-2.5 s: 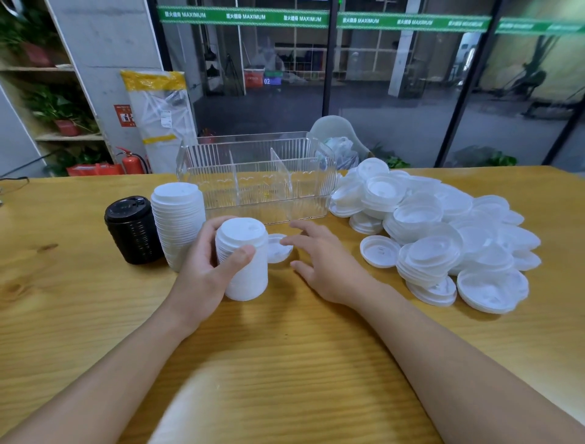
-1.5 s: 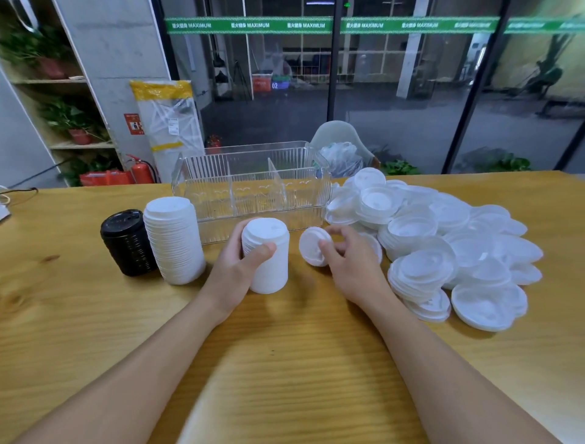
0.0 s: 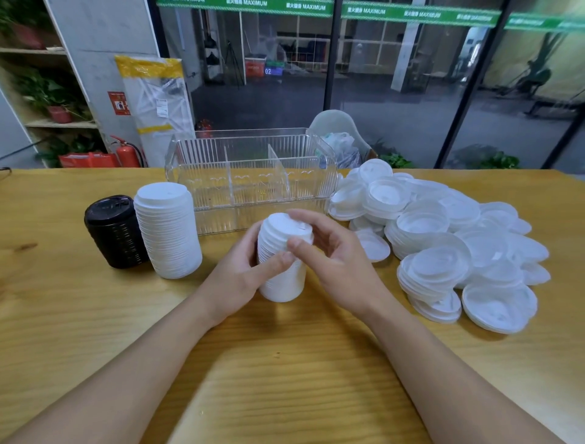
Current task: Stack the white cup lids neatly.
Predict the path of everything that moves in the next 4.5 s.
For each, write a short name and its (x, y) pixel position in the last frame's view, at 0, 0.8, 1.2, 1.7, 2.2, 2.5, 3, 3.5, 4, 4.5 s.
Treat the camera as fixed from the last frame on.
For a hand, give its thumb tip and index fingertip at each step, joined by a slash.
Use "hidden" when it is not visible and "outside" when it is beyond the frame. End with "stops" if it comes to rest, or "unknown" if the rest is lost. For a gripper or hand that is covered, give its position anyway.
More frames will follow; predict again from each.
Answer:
white cup lid: (371, 246) (371, 246) (370, 237) (333, 247) (320, 248) (321, 252) (325, 229) (289, 227) stops
left hand: (292, 256)/(289, 224) (287, 247)/(289, 223) (286, 246)/(288, 224) (285, 246)/(285, 224) (286, 244)/(284, 223) (285, 245)/(284, 224) (284, 245)/(284, 222) (294, 256)/(288, 223) (297, 254)/(290, 223) (290, 251)/(285, 221)
right hand: (294, 241)/(294, 216) (294, 242)/(292, 212) (336, 258)/(348, 246) (339, 257)/(331, 238) (336, 248)/(338, 237) (334, 251)/(340, 238) (325, 233)/(339, 215) (298, 239)/(302, 207) (297, 238)/(296, 208) (341, 217)/(367, 185)

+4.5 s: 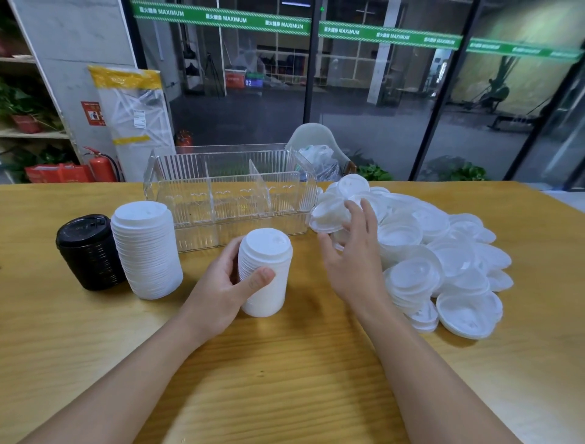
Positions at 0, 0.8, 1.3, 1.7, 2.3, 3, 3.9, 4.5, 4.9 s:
white cup lid: (368, 206) (309, 243) (304, 250) (302, 246) (311, 233) (274, 244) (268, 246) (262, 245) (263, 247)
white cup lid: hidden hidden hidden hidden (303, 262) hidden (305, 253) (304, 253) (309, 241)
left hand: (272, 269)/(267, 238) (271, 269)/(266, 239) (270, 268)/(264, 238) (269, 268)/(265, 237) (269, 261)/(263, 238) (274, 272)/(273, 243) (286, 269)/(256, 212) (281, 256)/(264, 234) (284, 261)/(264, 233)
right hand: (321, 232)/(345, 201) (319, 264)/(316, 263) (297, 270)/(311, 270) (306, 265)/(309, 265) (333, 234)/(332, 217) (307, 239)/(294, 231) (298, 272)/(299, 254) (299, 268)/(306, 265) (322, 229)/(328, 218)

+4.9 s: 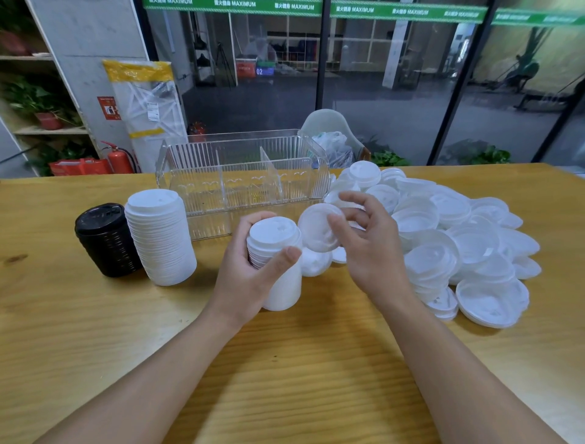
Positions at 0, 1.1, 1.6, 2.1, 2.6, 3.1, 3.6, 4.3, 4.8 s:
stack of white cup lids: (276, 265) (282, 266) (275, 262) (264, 258) (263, 258) (264, 259) (264, 260) (286, 267) (272, 262)
white cup lid: (321, 227) (282, 230) (273, 229) (260, 225) (261, 226) (261, 227) (261, 228) hidden hidden
white cup lid: (314, 261) (314, 261) (314, 261) (304, 255) (306, 257) (313, 237) (310, 235) (286, 232) (270, 227)
left hand: (294, 246)/(274, 219) (302, 256)/(286, 224) (298, 255)/(273, 216) (283, 251)/(260, 215) (283, 251)/(261, 216) (283, 251)/(261, 216) (282, 252)/(262, 217) (297, 259)/(289, 229) (284, 254)/(269, 216)
right hand: (335, 214)/(340, 202) (290, 241)/(292, 214) (310, 233)/(308, 209) (314, 273)/(310, 265) (303, 274)/(315, 267) (331, 224)/(330, 212) (309, 254)/(319, 217) (292, 241)/(295, 215) (334, 262)/(316, 238)

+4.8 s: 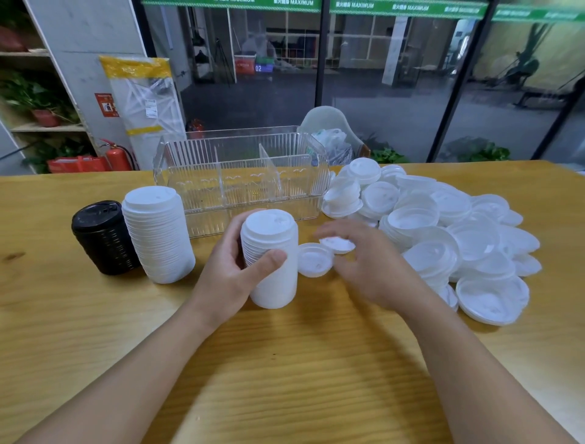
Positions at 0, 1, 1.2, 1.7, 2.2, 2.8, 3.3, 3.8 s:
stack of white cup lids: (271, 259) (272, 259) (272, 260) (284, 268) (286, 268) (287, 267) (220, 229) (206, 223)
white cup lid: (314, 260) (310, 252) (319, 239) (302, 223) (283, 232) (281, 232) (203, 200) (196, 190)
left hand: (284, 251)/(269, 213) (282, 244)/(273, 215) (284, 247)/(273, 215) (296, 255)/(285, 222) (299, 261)/(291, 224) (298, 289)/(271, 232) (238, 293)/(241, 291) (217, 274)/(220, 259)
right hand: (334, 259)/(315, 235) (309, 264)/(313, 228) (316, 248)/(326, 215) (322, 220)/(306, 208) (291, 246)/(289, 215) (286, 268)/(296, 223) (212, 250)/(234, 238) (273, 272)/(283, 241)

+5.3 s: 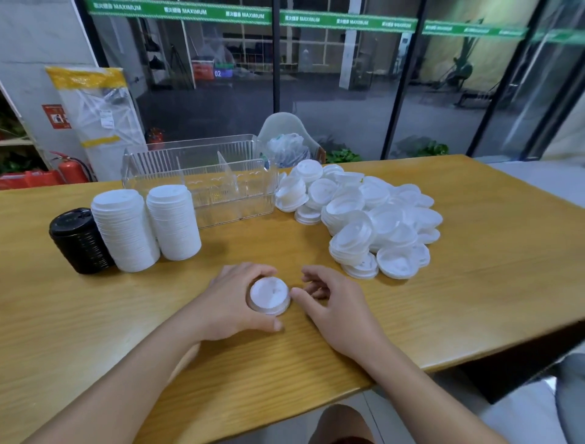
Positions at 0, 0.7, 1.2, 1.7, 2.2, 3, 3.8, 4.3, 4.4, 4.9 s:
bunch of white cup lids: (353, 242) (370, 230) (317, 227) (266, 221) (258, 221) (260, 218) (235, 230) stops
white cup lid: hidden hidden hidden hidden hidden (275, 211) (255, 267) (261, 287) (261, 289) (267, 292)
white cup lid: hidden hidden (333, 270) (289, 269) (291, 267) (291, 267) (291, 267) (290, 266) (291, 263) (294, 252)
left hand: (283, 327)/(280, 270) (380, 277)/(366, 200) (312, 264)/(308, 197) (267, 241)/(242, 189) (254, 231)/(247, 204) (269, 225)/(263, 194) (269, 284)/(257, 247) (275, 308)/(266, 273) (277, 311)/(267, 274) (282, 315)/(272, 278)
right hand: (293, 290)/(302, 268) (396, 226)/(414, 213) (317, 233)/(336, 216) (274, 229)/(291, 212) (268, 232)/(272, 206) (284, 223)/(286, 218) (281, 245)/(282, 240) (296, 285)/(296, 278) (299, 276)/(300, 276) (308, 252)/(308, 255)

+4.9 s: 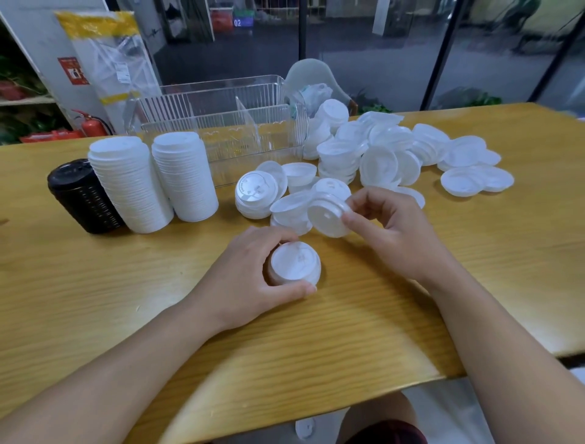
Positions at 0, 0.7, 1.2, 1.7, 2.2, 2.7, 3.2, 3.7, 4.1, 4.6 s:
white cup lid: (329, 215) (314, 203) (280, 208) (275, 200) (290, 252) (293, 257) (293, 259) (289, 259) (289, 266) (289, 266)
white cup lid: hidden (330, 200) (301, 211) (298, 202) (309, 188) (306, 194) (302, 197) (302, 204) (296, 218) (296, 233)
left hand: (313, 291)/(300, 246) (313, 250)/(286, 183) (299, 229)/(279, 186) (294, 221)/(274, 177) (312, 281)/(304, 229) (315, 289)/(308, 236) (309, 284)/(307, 242) (309, 283)/(306, 242) (297, 247)/(284, 185) (304, 266)/(279, 191)
right hand: (347, 216)/(346, 219) (338, 207)/(338, 213) (317, 181)/(311, 199) (303, 194)/(308, 216) (330, 184)/(325, 177) (328, 186)/(322, 179) (325, 192)/(316, 183) (326, 195)/(311, 192) (317, 202)/(293, 201) (298, 227)/(302, 211)

